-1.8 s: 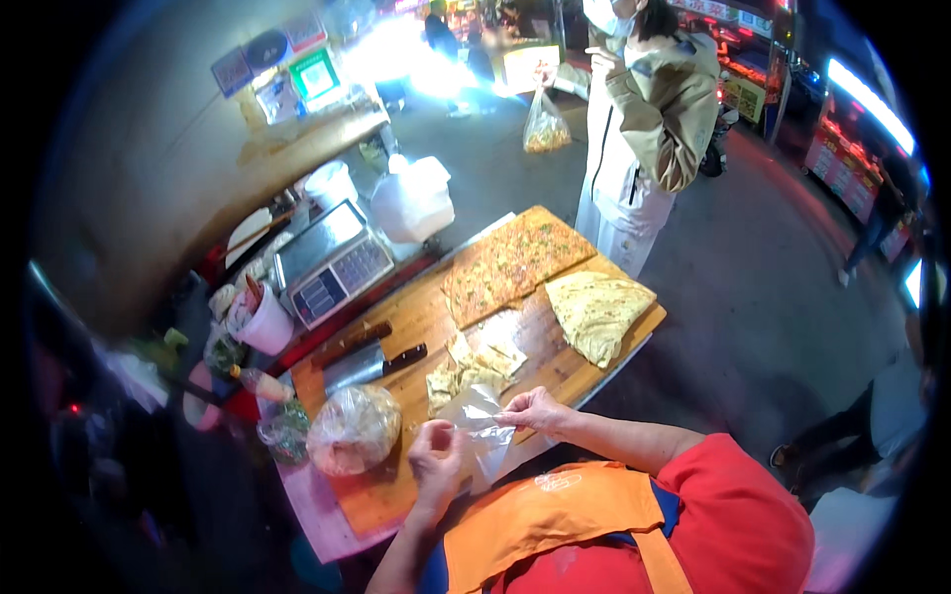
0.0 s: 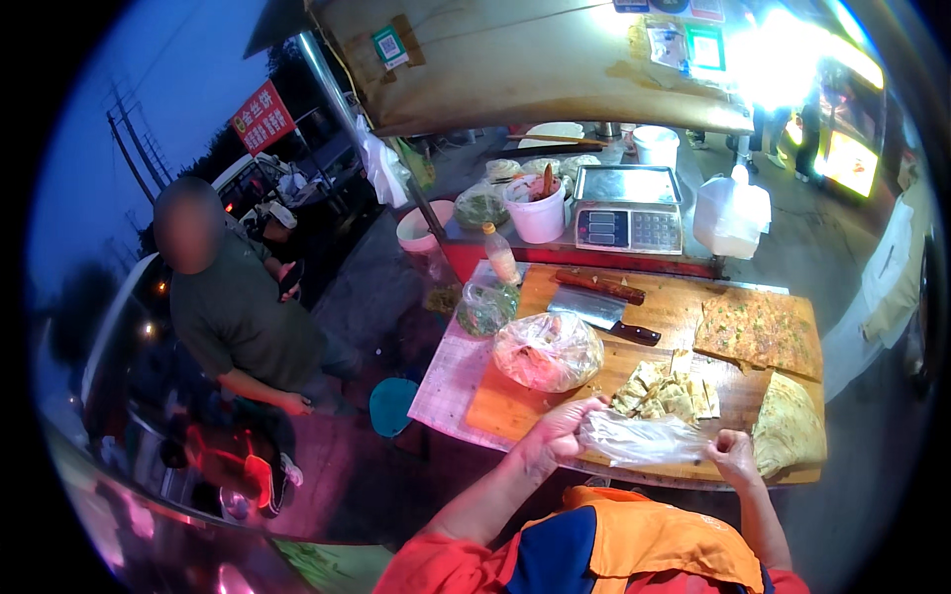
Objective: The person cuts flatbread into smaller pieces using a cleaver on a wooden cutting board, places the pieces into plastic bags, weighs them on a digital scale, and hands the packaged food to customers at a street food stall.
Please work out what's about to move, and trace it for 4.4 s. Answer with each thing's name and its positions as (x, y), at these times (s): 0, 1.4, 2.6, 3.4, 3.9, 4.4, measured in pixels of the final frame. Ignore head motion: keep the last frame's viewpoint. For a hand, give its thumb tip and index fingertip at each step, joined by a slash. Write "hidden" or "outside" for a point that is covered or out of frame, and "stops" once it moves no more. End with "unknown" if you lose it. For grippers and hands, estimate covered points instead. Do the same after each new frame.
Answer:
thin clear plastic bag: (642, 440) (609, 390) (685, 403) (647, 410) (649, 398) (664, 380)
left hand: (600, 403)/(604, 398) (565, 393)/(570, 391) (674, 418)/(673, 414) (632, 445)/(636, 402) (640, 410)/(639, 386) (644, 410)/(656, 369)
right hand: (710, 449)/(715, 447) (654, 357)/(645, 348) (678, 429)/(693, 390) (640, 450)/(669, 405) (660, 408)/(665, 389) (659, 401)/(675, 362)

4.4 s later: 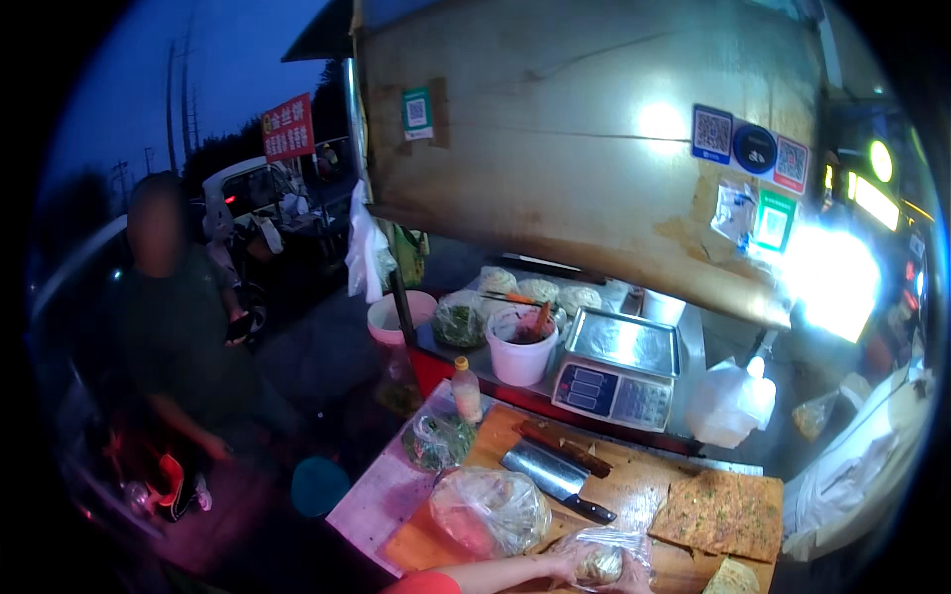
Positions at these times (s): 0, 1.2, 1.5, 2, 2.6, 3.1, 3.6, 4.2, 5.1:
thin clear plastic bag: (606, 558) (601, 573) (605, 574) (597, 578) (594, 587) outside outside outside outside
pile of cut flatbread pieces: (602, 563) (612, 573) (610, 567) (594, 567) (590, 586) (604, 593) outside outside outside
left hand: (577, 581)/(600, 545) (611, 548)/(613, 559) (594, 564)/(597, 564) (546, 560)/(547, 558) (544, 560)/(545, 566) (562, 576)/(570, 572) outside/(620, 577) (622, 593)/outside (619, 578)/(619, 578)
right hand: (595, 580)/(624, 544) (610, 569)/(614, 564) (633, 563)/(644, 560) (647, 593)/(655, 593) (678, 569)/(678, 573) (648, 584)/(654, 577) outside (626, 589)/(631, 585) outside

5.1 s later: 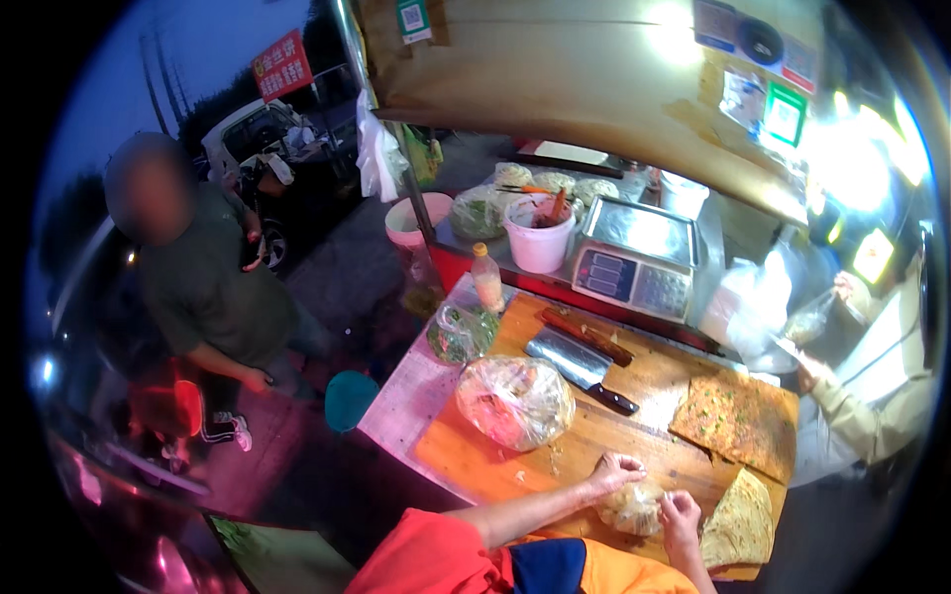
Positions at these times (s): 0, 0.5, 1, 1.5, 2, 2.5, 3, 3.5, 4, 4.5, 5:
thin clear plastic bag: (635, 506) (643, 505) (744, 550) (827, 574) (784, 545) (657, 501) (639, 497) (716, 528) hidden (823, 541) hidden
pile of cut flatbread pieces: (633, 509) (640, 507) (730, 559) (823, 577) (777, 551) (651, 500) (634, 496) (712, 525) hidden (819, 548) hidden
left hand: (644, 473)/(643, 472) (635, 506)/(639, 502) (619, 486)/(623, 476) (581, 517)/(587, 470) (583, 515)/(586, 470) (577, 520)/(589, 475) (571, 494)/(581, 471) (638, 496)/(650, 476) (782, 533)/(799, 512) (783, 575)/(779, 572) (782, 593)/(803, 581)
right hand: (665, 497)/(667, 501) (627, 499)/(624, 503) (755, 549)/(746, 544) unknown

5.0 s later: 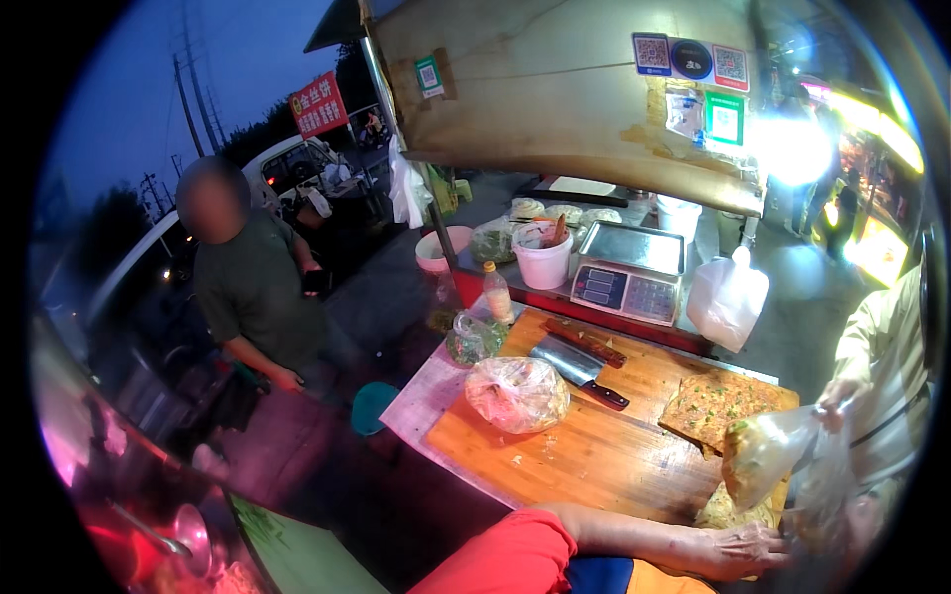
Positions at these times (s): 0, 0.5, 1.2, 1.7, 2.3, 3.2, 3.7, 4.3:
left hand: (758, 570)/(781, 556) (599, 496)/(611, 482) (427, 480)/(431, 469) (407, 437)/(412, 432) (403, 430)/(411, 425) (502, 384)/(502, 383) (512, 382)/(515, 381) (510, 390)/(516, 386)
right hand: (820, 507)/(823, 514) (786, 475)/(817, 444) (569, 510)/(589, 474) (569, 518)/(595, 479) (523, 498)/(539, 476) (564, 572)/(577, 569) (517, 433)/(544, 400) (502, 379)/(517, 359)

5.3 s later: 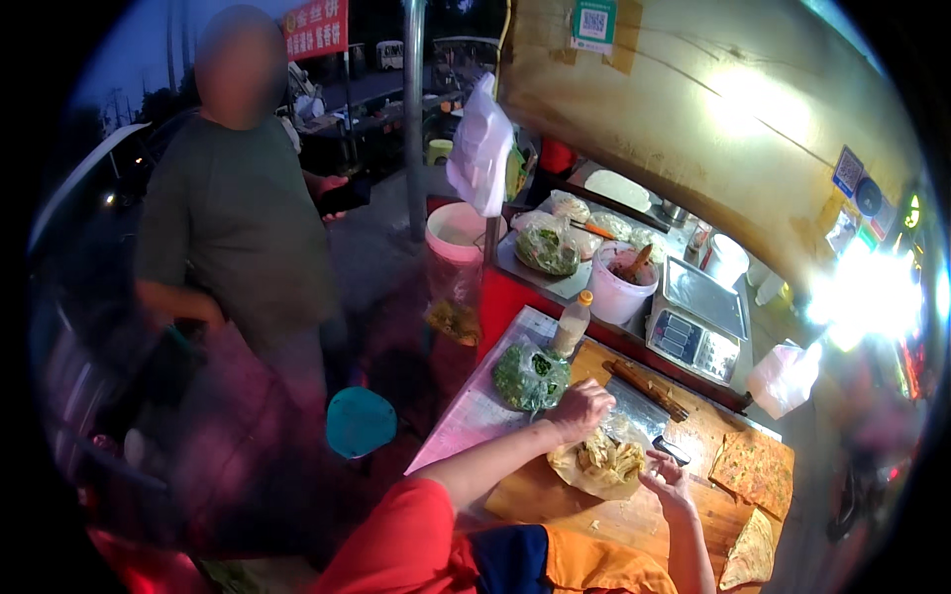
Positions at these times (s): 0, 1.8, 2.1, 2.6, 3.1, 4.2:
large clear bag full of flatbread scraps: (600, 454) (590, 492) (583, 491) stops
left hand: (606, 409)/(609, 404) (586, 497)/(598, 459) (584, 487)/(592, 465) (598, 474)/(592, 476) (589, 459)/(588, 458) (589, 462)/(584, 465)
right hand: (641, 476)/(648, 480) (597, 487)/(589, 485) (599, 491)/(597, 477) (598, 486)/(606, 488) (585, 515)/(590, 513) (591, 524)/(595, 529)

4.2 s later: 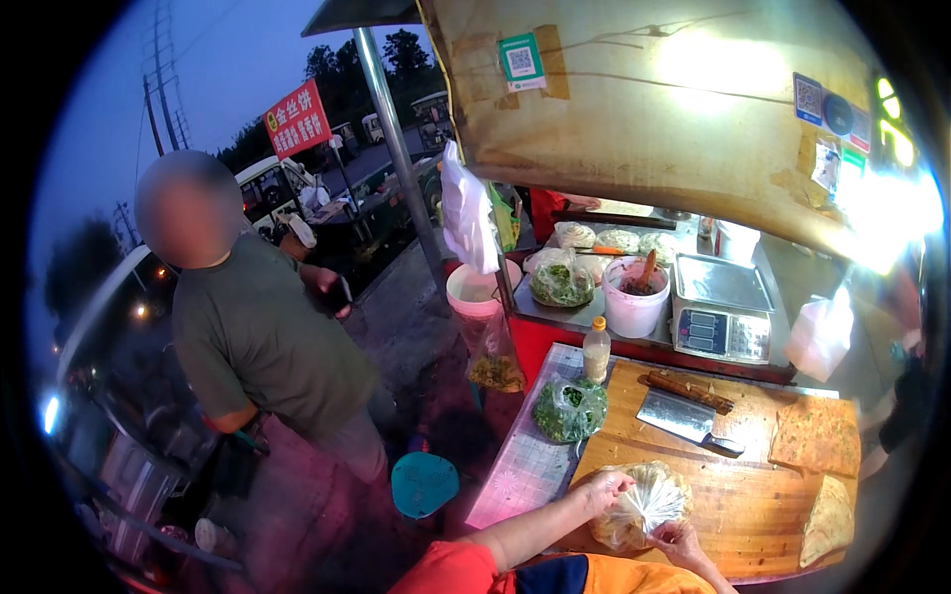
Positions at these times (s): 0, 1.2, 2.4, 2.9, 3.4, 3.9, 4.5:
large clear bag full of flatbread scraps: (637, 505) hidden (653, 496) (618, 455) (635, 454) stops
left hand: (639, 477)/(635, 481) (633, 525)/(631, 521) (693, 492)/(681, 499) (643, 470)/(630, 473) (627, 494)/(638, 467) (596, 540)/(606, 508) (595, 538)/(604, 506)
right hand: (649, 536)/(654, 540) outside/(566, 591) (680, 513)/(693, 498) (655, 454)/(650, 396) (701, 519)/(717, 493) (726, 550)/(752, 530) (730, 549)/(755, 529)

